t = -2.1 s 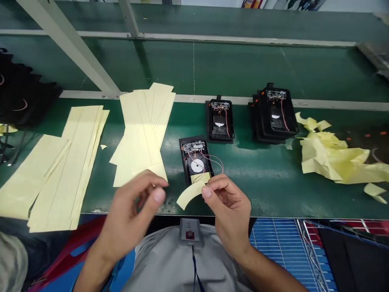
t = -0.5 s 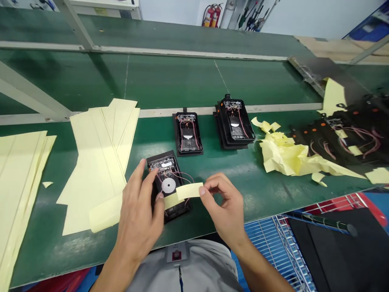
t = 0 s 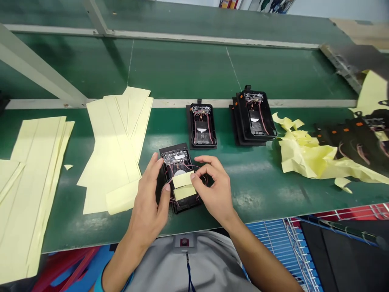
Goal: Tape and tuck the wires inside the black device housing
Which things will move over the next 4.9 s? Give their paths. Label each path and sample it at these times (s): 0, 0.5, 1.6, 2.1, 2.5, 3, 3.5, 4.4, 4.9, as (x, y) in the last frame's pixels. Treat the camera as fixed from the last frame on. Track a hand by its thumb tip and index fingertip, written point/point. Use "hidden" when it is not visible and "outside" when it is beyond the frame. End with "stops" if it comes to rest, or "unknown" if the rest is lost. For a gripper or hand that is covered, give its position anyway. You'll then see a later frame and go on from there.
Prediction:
right hand: (195, 173)/(196, 181) (192, 173)/(193, 179) (189, 172)/(190, 177) stops

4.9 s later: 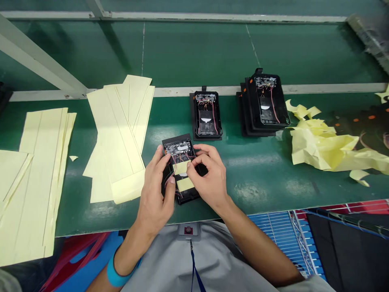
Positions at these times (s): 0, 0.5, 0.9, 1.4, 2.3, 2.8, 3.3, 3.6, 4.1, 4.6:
left hand: (172, 178)/(172, 154) (176, 179)/(184, 165) (181, 182)/(189, 165) (182, 181)/(187, 167) (176, 162)/(176, 137) (178, 165)/(178, 146) (180, 177)/(183, 163) (183, 179)/(186, 161) (184, 178)/(186, 160) (183, 181)/(187, 164)
right hand: (192, 163)/(192, 168) (192, 164)/(193, 168) (191, 164)/(191, 168) (201, 166)/(199, 144) (198, 173)/(190, 156) (194, 169)/(189, 159) stops

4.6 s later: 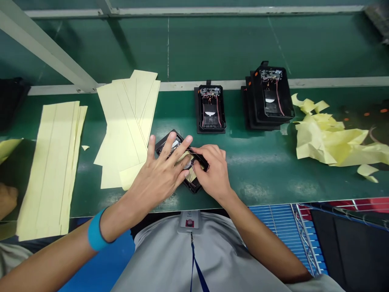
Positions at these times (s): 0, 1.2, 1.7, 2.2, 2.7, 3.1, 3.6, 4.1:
yellow-backed tape strip: (188, 157) (189, 157) (187, 158) (183, 157) (182, 163) (182, 164) (178, 165) (178, 165)
yellow tape backing piece: (191, 175) (190, 174) (189, 175) (189, 175) (185, 180) (184, 179) (181, 183) (180, 182)
left hand: (186, 170)/(190, 154) (182, 162)/(189, 150) (185, 165)/(191, 150) (182, 165)/(186, 153) (168, 174)/(175, 167) (166, 174)/(172, 166) (171, 171)/(171, 154) (171, 171)/(169, 146)
right hand: (197, 159)/(190, 150) (200, 162)/(191, 151) (196, 158)/(191, 152) (193, 156)/(193, 155) (196, 160)/(192, 142) (181, 185)/(178, 169) (175, 214)/(172, 169) (169, 196)/(170, 160)

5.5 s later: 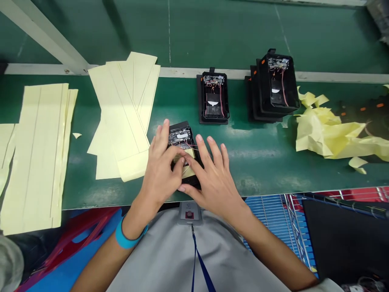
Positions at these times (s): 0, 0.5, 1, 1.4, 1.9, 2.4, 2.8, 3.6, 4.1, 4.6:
yellow-backed tape strip: (188, 153) (186, 154) (183, 155) (179, 157) (179, 156) stops
yellow tape backing piece: (188, 171) (191, 169) (186, 172) (186, 171) (183, 173) (179, 173) (179, 174) (185, 171) stops
left hand: (183, 157)/(183, 156) (175, 166)/(186, 152) (175, 157)/(175, 156) (168, 168)/(172, 149) (172, 166)/(170, 170) (170, 170)/(169, 168) stops
right hand: (177, 186)/(183, 153) (183, 184)/(179, 167) (196, 186)/(191, 183) (177, 192)/(175, 169) (184, 191)/(175, 180) (181, 174)/(182, 176) (180, 194)/(180, 173) (183, 198)/(181, 172) stops

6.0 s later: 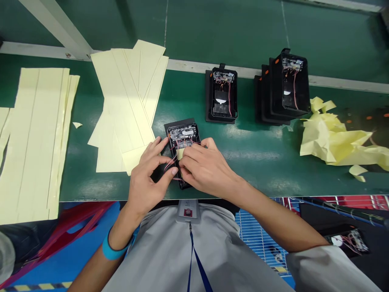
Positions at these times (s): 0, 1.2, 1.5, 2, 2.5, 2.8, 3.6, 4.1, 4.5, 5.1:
yellow-backed tape strip: (181, 153) (181, 153) (183, 153) (183, 153) (185, 153) (188, 152) (190, 152) stops
yellow tape backing piece: hidden hidden (184, 173) (184, 173) (187, 173) (192, 171) (196, 167) (203, 165) (207, 164) (211, 165)
left hand: (176, 167)/(174, 163) (176, 168)/(174, 163) (177, 167)/(174, 163) (176, 167)/(180, 152) (176, 169)/(184, 160) (178, 169)/(185, 160) (189, 177)/(189, 162) (191, 176)/(191, 163) (191, 177)/(193, 164) (192, 177)/(195, 158)
right hand: (181, 164)/(186, 167) (183, 162)/(185, 165) (188, 165)/(191, 170) (186, 168)/(187, 171) (190, 167)/(196, 175) (196, 169)/(199, 175) (200, 168)/(200, 174) (211, 165)/(210, 170) (215, 164)/(214, 170) (215, 165)/(219, 169)

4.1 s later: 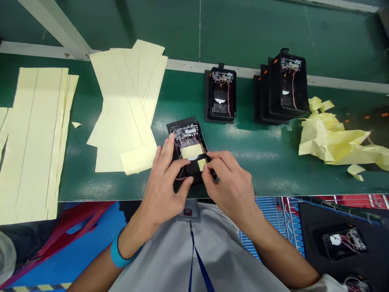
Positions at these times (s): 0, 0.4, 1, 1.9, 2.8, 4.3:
yellow tape backing piece: (202, 165) (206, 164) (210, 164) (358, 125) hidden hidden
left hand: (190, 176)/(190, 163) (191, 177)/(193, 164) (191, 177)/(194, 158) (188, 165)/(184, 145) (177, 158)/(179, 141) (181, 159)/(178, 141)
right hand: (210, 164)/(209, 170) (214, 164)/(213, 169) (215, 165)/(218, 169) (352, 113)/(349, 112) (189, 180)/(185, 150) (188, 175)/(186, 150)

